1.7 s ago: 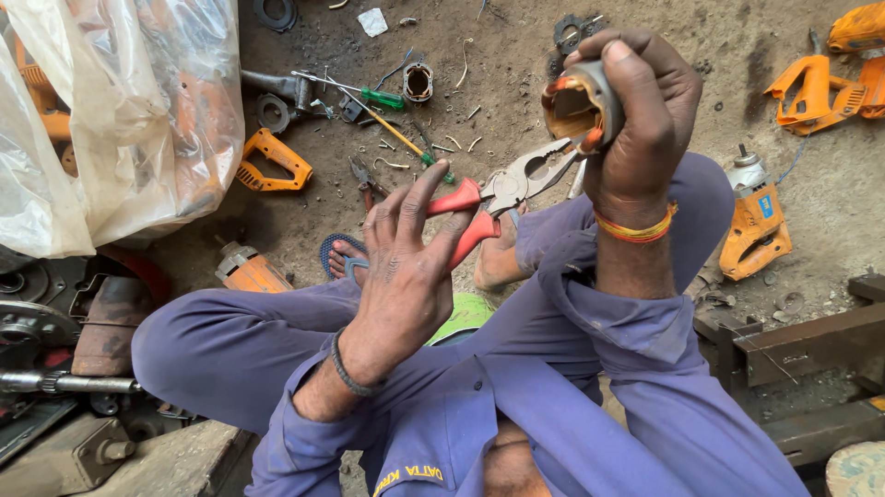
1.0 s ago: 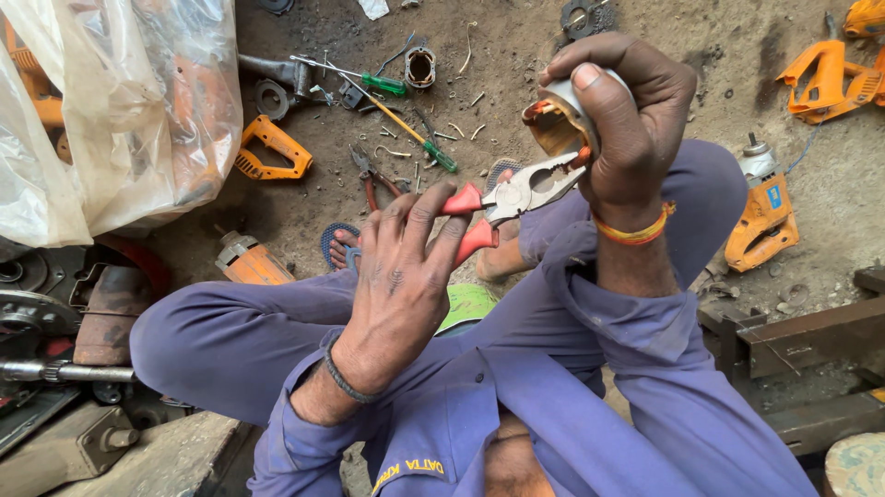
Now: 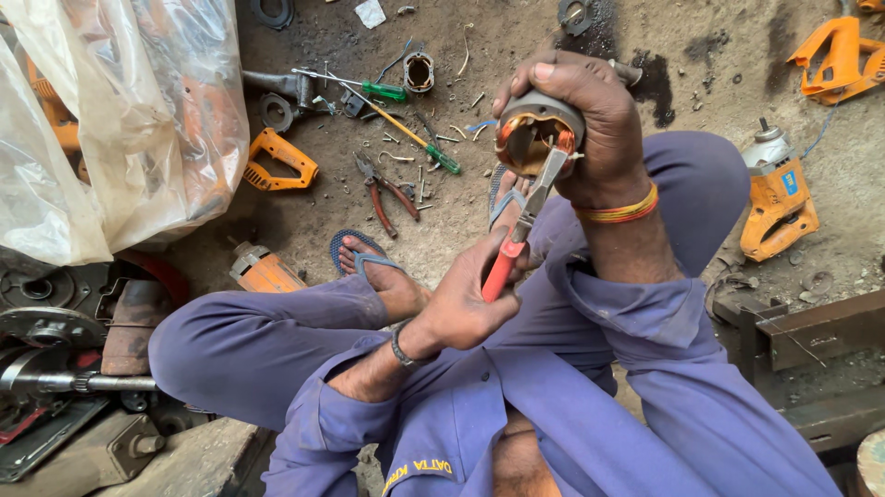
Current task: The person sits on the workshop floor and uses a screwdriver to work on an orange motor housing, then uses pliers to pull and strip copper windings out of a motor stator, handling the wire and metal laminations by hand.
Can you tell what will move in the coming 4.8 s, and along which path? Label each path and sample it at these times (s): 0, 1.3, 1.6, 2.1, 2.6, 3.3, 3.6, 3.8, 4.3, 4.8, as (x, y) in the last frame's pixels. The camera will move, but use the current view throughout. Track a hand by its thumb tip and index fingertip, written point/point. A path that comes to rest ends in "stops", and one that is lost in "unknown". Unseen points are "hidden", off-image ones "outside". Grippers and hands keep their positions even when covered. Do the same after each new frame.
red-handled combination pliers: (520, 235) (491, 238) (493, 248) (409, 237) (496, 217) (486, 211) (481, 214) (485, 208) (505, 244) (479, 205)
motor stator with copper windings: (541, 133) (556, 83) (570, 93) (578, 101) (564, 61) (548, 75) (542, 98) (551, 106) (580, 102) (549, 88)
left hand: (514, 295)/(519, 262) (494, 304)/(529, 244) (481, 297)/(538, 260) (412, 228)/(384, 189) (493, 267)/(502, 232) (492, 259)/(491, 206) (486, 246)/(471, 178) (482, 235)/(474, 172) (516, 283)/(527, 263) (486, 250)/(484, 194)
right hand: (553, 67)/(521, 86) (624, 39)/(585, 42) (636, 55)/(604, 51) (633, 15)/(592, 51) (639, 8)/(595, 2) (623, 44)/(576, 6) (651, 21)/(534, 42) (589, 31)/(531, 41) (554, 118)/(567, 76) (566, 32)/(537, 30)

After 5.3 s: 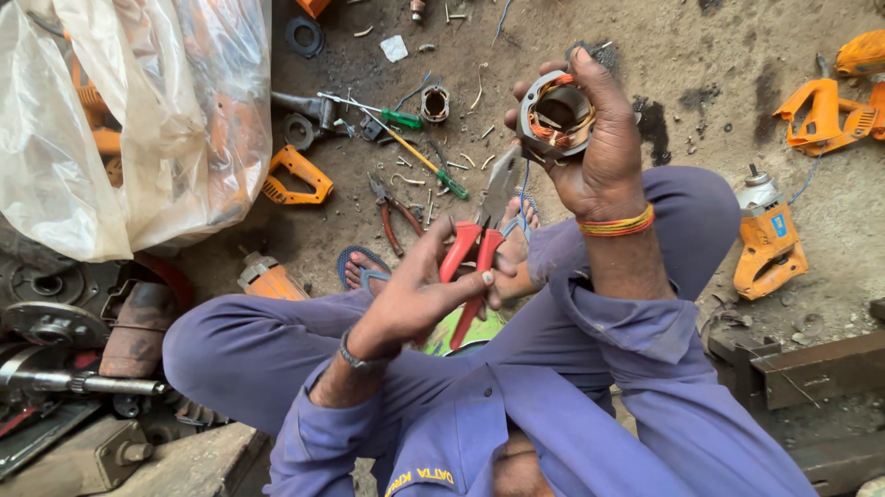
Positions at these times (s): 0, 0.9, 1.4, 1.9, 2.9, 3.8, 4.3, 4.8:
red-handled combination pliers: (481, 232) (440, 178) (438, 189) (441, 194) (450, 196) (440, 216) (417, 208) (465, 197)
motor stator with copper windings: (557, 117) (514, 129) (511, 142) (513, 149) (517, 144) (533, 134) (550, 115) (581, 121)
left hand: (488, 279)/(484, 244) (431, 237)/(444, 194) (401, 213)/(430, 194) (407, 222)/(418, 192) (422, 211)/(415, 190) (458, 244)/(453, 224) (448, 251)/(438, 203) (426, 236)/(454, 192)
right hand: (588, 56)/(549, 71) (534, 89)/(494, 90) (537, 98)/(489, 97) (534, 106)/(489, 106) (528, 105)/(499, 116) (560, 93)/(516, 105) (579, 73)/(550, 78) (583, 96)/(563, 89)

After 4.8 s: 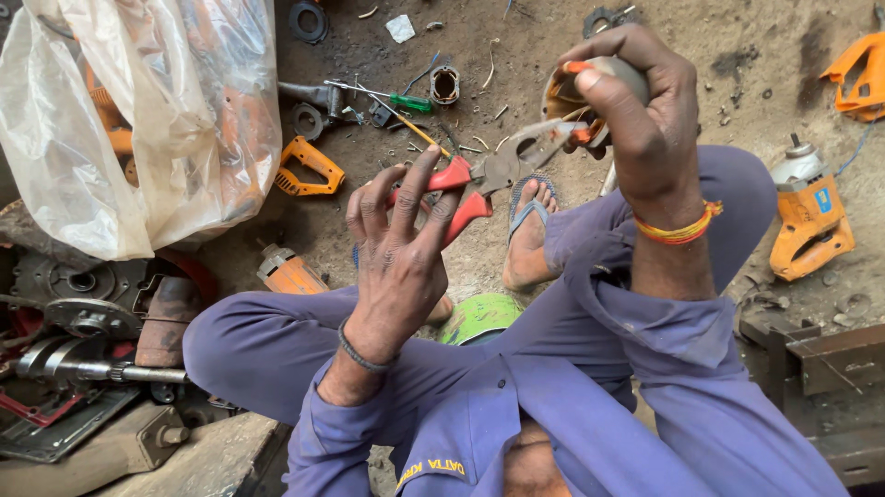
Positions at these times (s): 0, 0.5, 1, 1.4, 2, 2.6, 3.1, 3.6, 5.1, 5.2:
red-handled combination pliers: (470, 188) (471, 212) (487, 209) (513, 237) (458, 191) (463, 192) (465, 188) (462, 186) (441, 189) (446, 192)
motor stator with copper windings: (592, 102) (592, 125) (590, 118) (590, 141) (641, 73) (629, 65) (572, 126) (562, 122) stops
left hand: (432, 230)/(458, 183) (434, 266)/(446, 219) (457, 245)/(450, 198) (516, 273)/(516, 247) (461, 231)/(473, 196) (439, 257)/(467, 199) (450, 261)/(484, 214) (442, 259)/(472, 208) (412, 239)/(424, 190) (415, 241)/(428, 191)
right hand: (593, 75)/(572, 67) (579, 121)/(559, 98) (591, 88)/(565, 100) (613, 93)/(567, 115) (721, 32)/outside (637, 121)/outside (585, 104)/(549, 82) (559, 75)/(544, 70) (541, 160)/(542, 86) (536, 158)/(537, 91)

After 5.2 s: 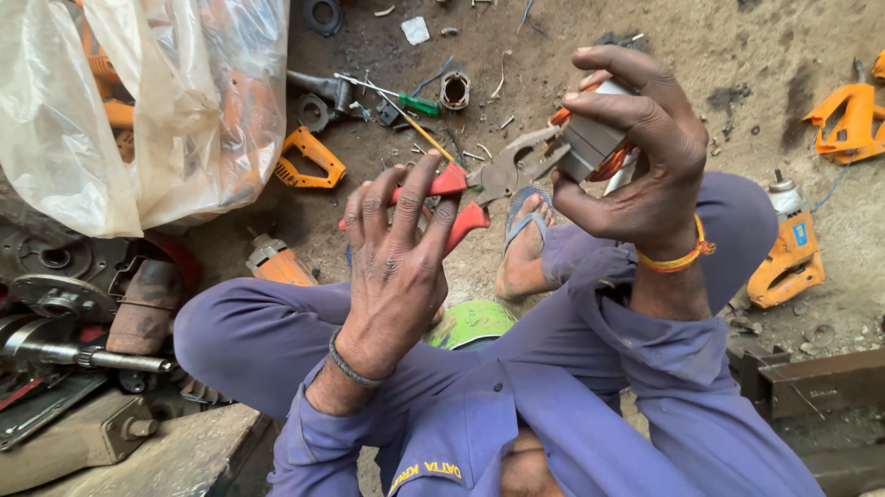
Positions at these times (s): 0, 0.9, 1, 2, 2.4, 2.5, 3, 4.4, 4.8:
red-handled combination pliers: (465, 195) (435, 182) (469, 214) (488, 254) (489, 265) (489, 265) (488, 266) (501, 266) (495, 262)
motor stator with copper windings: (597, 133) (594, 132) (600, 147) (612, 175) (617, 185) (616, 186) (611, 191) (615, 176) (606, 178)
left hand: (429, 242)/(448, 192) (411, 249)/(446, 208) (428, 275)/(470, 236) (443, 305)/(489, 279) (449, 313)/(485, 299) (450, 313)/(484, 300) (458, 317)/(479, 301) (505, 318)/(502, 273) (499, 316)/(495, 271)
right hand: (561, 169)/(574, 104) (558, 177)/(589, 97) (574, 189)/(595, 116) (611, 220)/(587, 151) (628, 233)/(588, 172) (629, 236)/(586, 176) (625, 232)/(579, 174) (606, 154)/(582, 161) (589, 153)/(571, 162)

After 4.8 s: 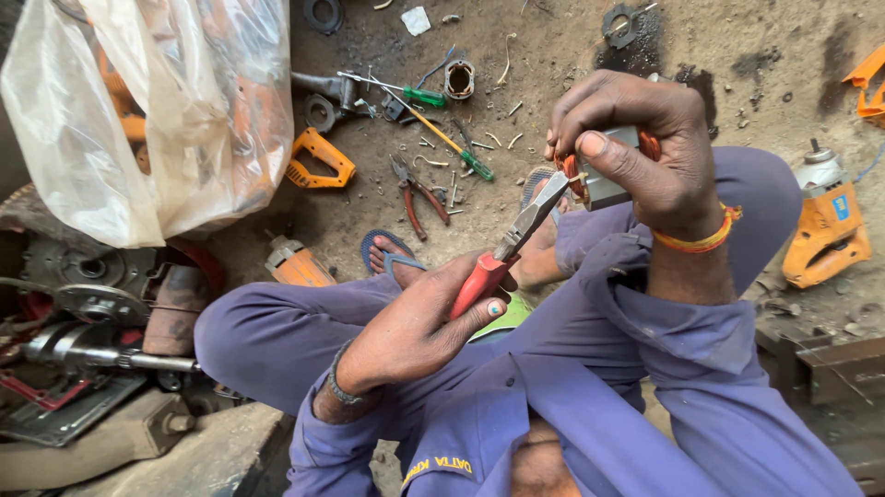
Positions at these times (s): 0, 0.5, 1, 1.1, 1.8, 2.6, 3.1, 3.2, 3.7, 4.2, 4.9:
red-handled combination pliers: (498, 257) (489, 260) (501, 257) (508, 261) (490, 226) (452, 215) (416, 182) (410, 181) (384, 192) (441, 211) (443, 204)
motor stator with copper windings: (606, 166) (595, 167) (601, 165) (602, 165) (627, 116) (506, 171) (499, 129) (488, 136) (493, 141) (484, 164) (497, 162)
left hand: (503, 312)/(500, 266) (494, 305)/(489, 274) (515, 292)/(511, 284) (523, 295)/(520, 294) (505, 271)/(512, 247) (469, 207)/(440, 181) (480, 203)/(448, 155) (475, 200)/(444, 157) (445, 186)/(419, 165) (470, 208)/(442, 191) (458, 221)/(458, 204)
right hand: (585, 141)/(568, 150) (567, 146)/(555, 154) (587, 140)/(564, 155) (593, 138)/(564, 158) (628, 79)/(596, 80) (515, 128)/(493, 130) (545, 91)/(484, 96) (536, 103)/(475, 110) (545, 112)/(480, 121) (503, 160)/(474, 131) (513, 110)/(479, 139)

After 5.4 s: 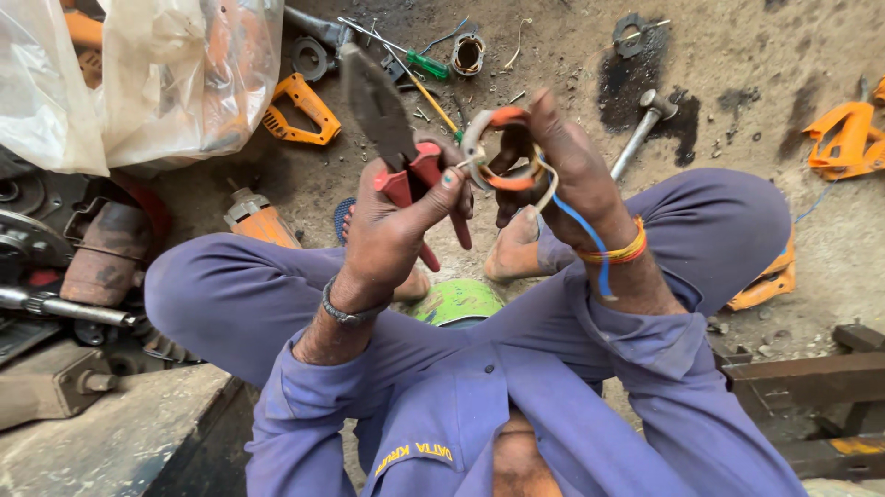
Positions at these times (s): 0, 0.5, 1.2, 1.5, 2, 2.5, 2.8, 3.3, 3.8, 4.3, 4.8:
red-handled combination pliers: (402, 163) (415, 208) (483, 272) (491, 263) (468, 214) (470, 210) (475, 213) (405, 186) (470, 215) (395, 185) (405, 185)
motor stator with copper windings: (505, 150) (536, 179) (551, 174) (575, 157) (552, 137) (525, 160) (549, 145) (708, 120) (557, 148) (490, 175) (572, 107)
left hand: (460, 179)/(463, 172) (479, 216)/(479, 214) (530, 254)/(531, 235) (510, 264)/(528, 204) (524, 218)/(509, 206) (497, 186)/(504, 194) (512, 206)/(516, 223) (460, 225)/(415, 160) (496, 198)/(491, 174) (423, 168)/(429, 166) (433, 163)/(439, 162)
right hand: (550, 101)/(493, 137) (647, 93)/(501, 142) (644, 85)/(552, 121) (637, 104)/(557, 130) (610, 89)/(569, 101) (560, 97)/(536, 124) (599, 80)/(572, 108) (811, 44)/(741, 58) (585, 120)/(526, 100) (513, 175)/(469, 133) (617, 77)/(553, 72)

